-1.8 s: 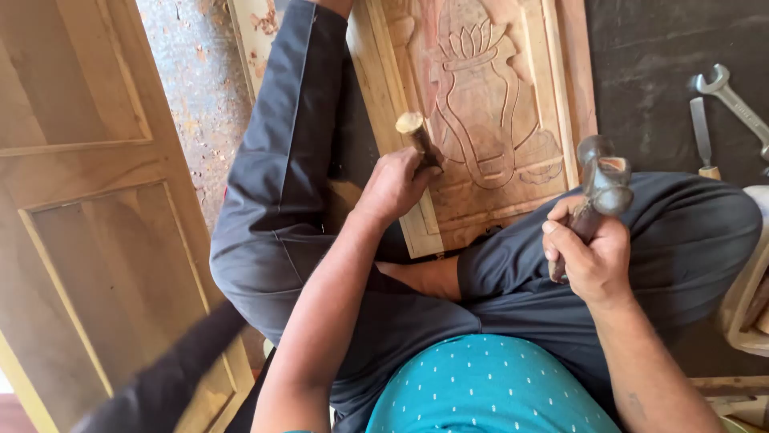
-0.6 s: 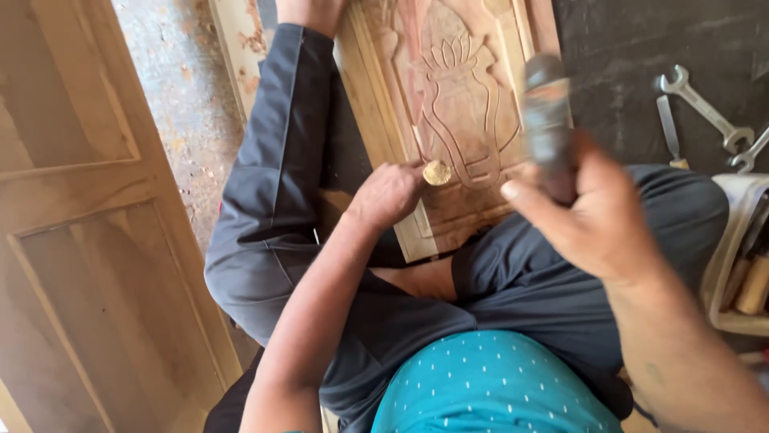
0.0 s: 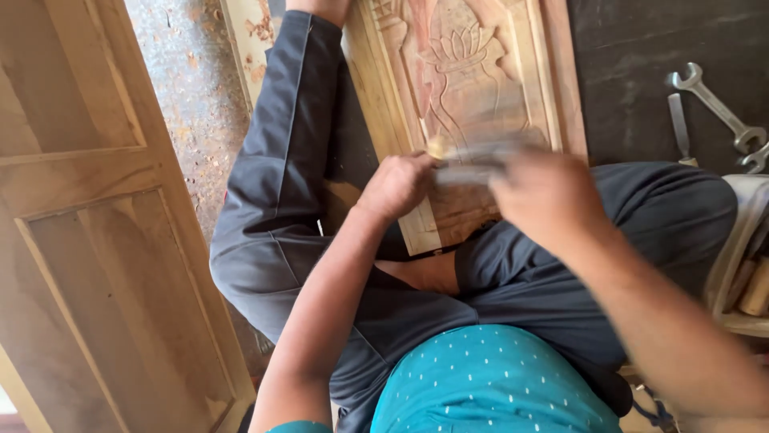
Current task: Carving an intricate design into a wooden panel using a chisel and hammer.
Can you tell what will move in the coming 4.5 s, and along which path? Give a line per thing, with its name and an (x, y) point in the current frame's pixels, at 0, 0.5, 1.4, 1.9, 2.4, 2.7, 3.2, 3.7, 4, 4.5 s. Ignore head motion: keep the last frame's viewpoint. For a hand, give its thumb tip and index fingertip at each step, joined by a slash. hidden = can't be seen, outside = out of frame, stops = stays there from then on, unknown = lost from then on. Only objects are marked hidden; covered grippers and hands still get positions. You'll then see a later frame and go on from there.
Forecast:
ball-peen hammer: (487, 166) (584, 176) (579, 163) (482, 156) outside (724, 144) outside (654, 101) (492, 134) (614, 188)
chisel with dark brown handle: (435, 152) (432, 159) (437, 150) (441, 147) (444, 145) (442, 152) (431, 153) (449, 154) (449, 148) (449, 139)
left hand: (435, 180)/(437, 173) (426, 177)/(435, 173) (441, 172)/(445, 166) (448, 171)/(446, 165) (447, 167)/(448, 163) (444, 172)/(444, 172) (445, 170)/(450, 165) (452, 170)/(455, 160) (440, 173)/(441, 173) (464, 161)/(463, 153)
right hand: (497, 175)/(504, 164) (531, 146)/(527, 153) (501, 172)/(518, 166) (537, 149)/(551, 146) (699, 101)/(714, 111) (605, 146)/(614, 159) (622, 116)/(638, 122) (557, 127)/(585, 112) (498, 171)/(516, 156) (570, 211)/(588, 212)

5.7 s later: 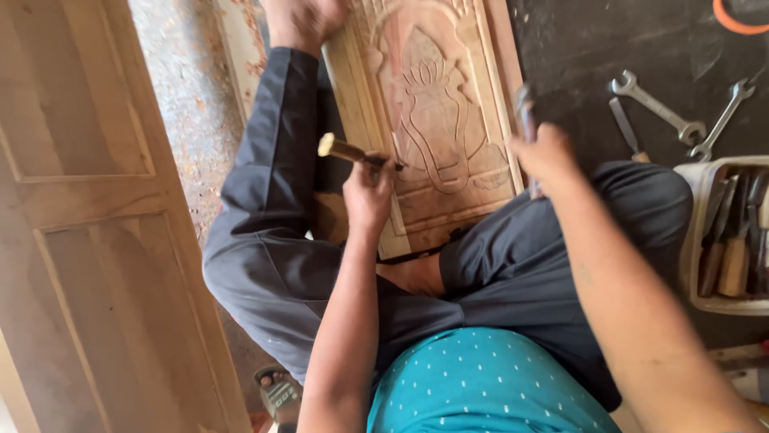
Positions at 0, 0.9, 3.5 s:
ball-peen hammer: (529, 132) (591, 30) (591, 30)
chisel with dark brown handle: (363, 155) (640, 40) (631, 11)
left hand: (393, 161)/(385, 155) (618, 84)/(618, 64) (228, 62)/(211, 68)
right hand: (508, 137)/(531, 141) (737, 194)/(745, 180) (632, 155)/(642, 148)

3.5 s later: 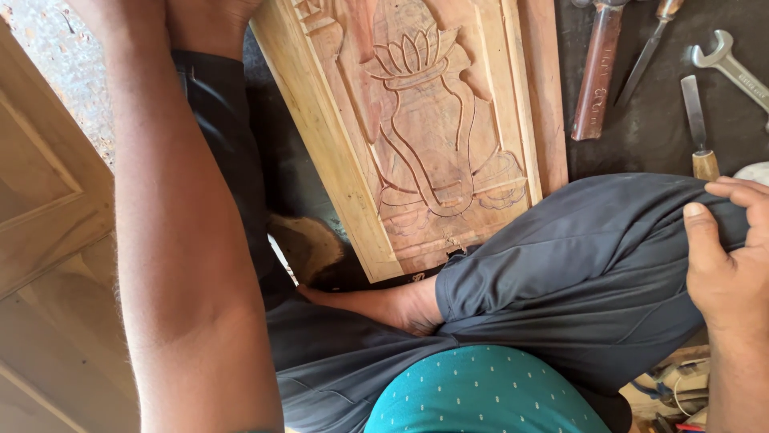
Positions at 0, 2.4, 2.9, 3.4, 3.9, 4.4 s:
gouge with light wooden handle and dark blade: outside outside outside outside outside (768, 7)
left hand: (81, 44)/(60, 57) (342, 213)/(327, 172) (392, 220)/(390, 170) (392, 220)/(390, 172) (390, 214)/(388, 168) (396, 238)/(395, 197)
right hand: (696, 207)/(714, 196) outside outside outside outside (740, 19)/outside

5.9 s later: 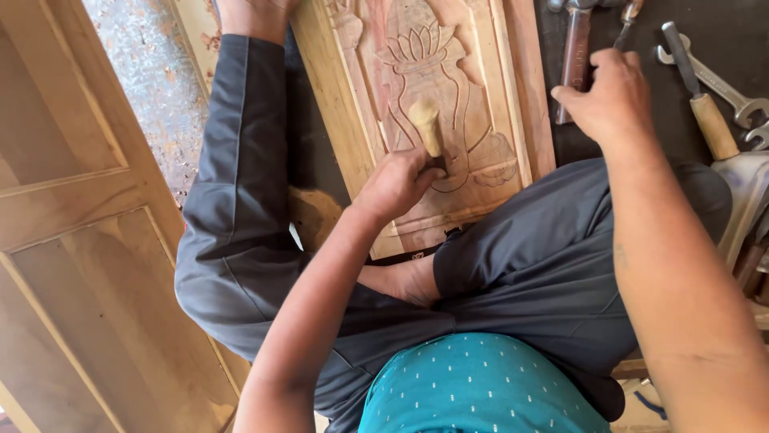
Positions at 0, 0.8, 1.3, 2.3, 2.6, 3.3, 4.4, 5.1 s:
ball-peen hammer: (576, 51) (638, 99) (737, 181) (690, 215) (486, 146) (473, 171) (535, 155) (465, 154)
chisel with light wooden handle: (430, 135) (444, 144) (436, 145) (441, 154) (444, 162) (450, 179) (477, 165) (456, 168)
left hand: (438, 175)/(427, 168) (430, 176)/(439, 158) (432, 178)/(437, 165) (431, 178)/(444, 158) (432, 181)/(442, 170) (435, 189)/(434, 191) (447, 176)/(463, 158) (447, 180)/(452, 169)
right hand: (559, 87)/(598, 60) (584, 137)/(599, 109) (611, 175)/(648, 150) (536, 184)/(561, 195) (485, 187)/(515, 164) (494, 193)/(507, 174) (515, 198)/(543, 176) (482, 196)/(500, 174)

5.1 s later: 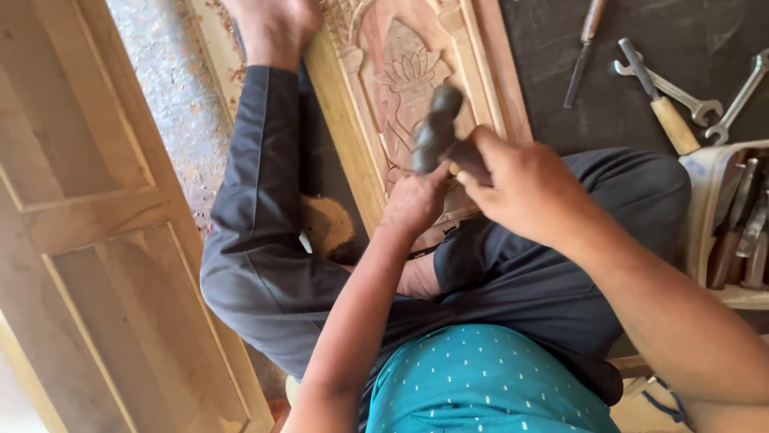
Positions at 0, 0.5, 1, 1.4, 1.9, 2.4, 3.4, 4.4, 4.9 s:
ball-peen hammer: (451, 142) (585, 145) (494, 121) (630, 117) (473, 127) (469, 128) (459, 150) (496, 147) (497, 158)
chisel with light wooden handle: (453, 171) (432, 160) (456, 156) (424, 161) (457, 156) (420, 158) (400, 179) (415, 177) (410, 186)
right hand: (466, 178)/(481, 159) (504, 143)/(533, 140) (487, 165)/(513, 144) (527, 153)/(549, 140) (481, 162)/(502, 147) (454, 166)/(466, 147) (456, 188)/(476, 174) (495, 186)/(516, 173) (495, 203)/(492, 167)

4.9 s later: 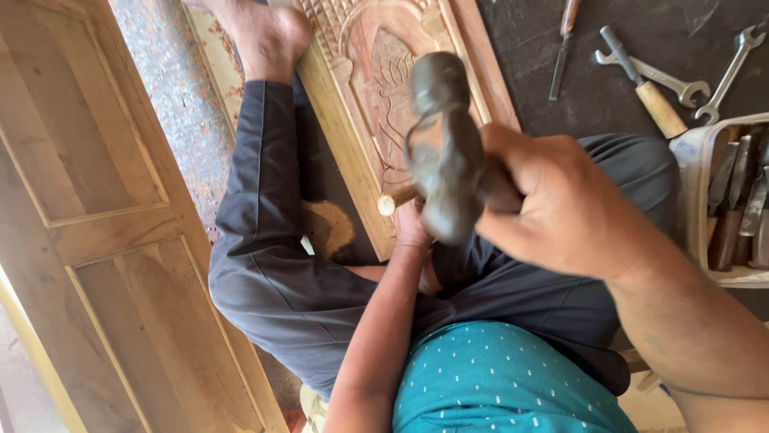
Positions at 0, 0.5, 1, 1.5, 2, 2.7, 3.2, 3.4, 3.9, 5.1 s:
ball-peen hammer: (463, 162) (418, 152) (441, 163) (418, 195) (427, 153) (525, 50) (509, 65) (509, 65) (509, 65) (532, 103)
chisel with light wooden handle: (400, 197) (406, 182) (384, 196) (403, 186) (422, 175) (314, 218) (334, 202) (337, 200) (382, 189) (331, 193)
left hand: (441, 196)/(434, 185) (434, 179)/(431, 186) (425, 189)/(422, 196) (434, 181)/(428, 174) (438, 177)/(431, 178) (357, 209)/(348, 203) (371, 200)/(367, 197) (374, 200)/(367, 197) (412, 188)/(410, 180) (364, 185)/(356, 177)
right hand: (464, 206)/(458, 171) (446, 178)/(449, 157) (456, 194)/(466, 173) (424, 200)/(401, 164) (456, 177)/(457, 156) (517, 76)/(536, 48) (423, 195)/(431, 178) (421, 168)/(433, 162) (518, 97)/(542, 61) (508, 127)/(520, 116)

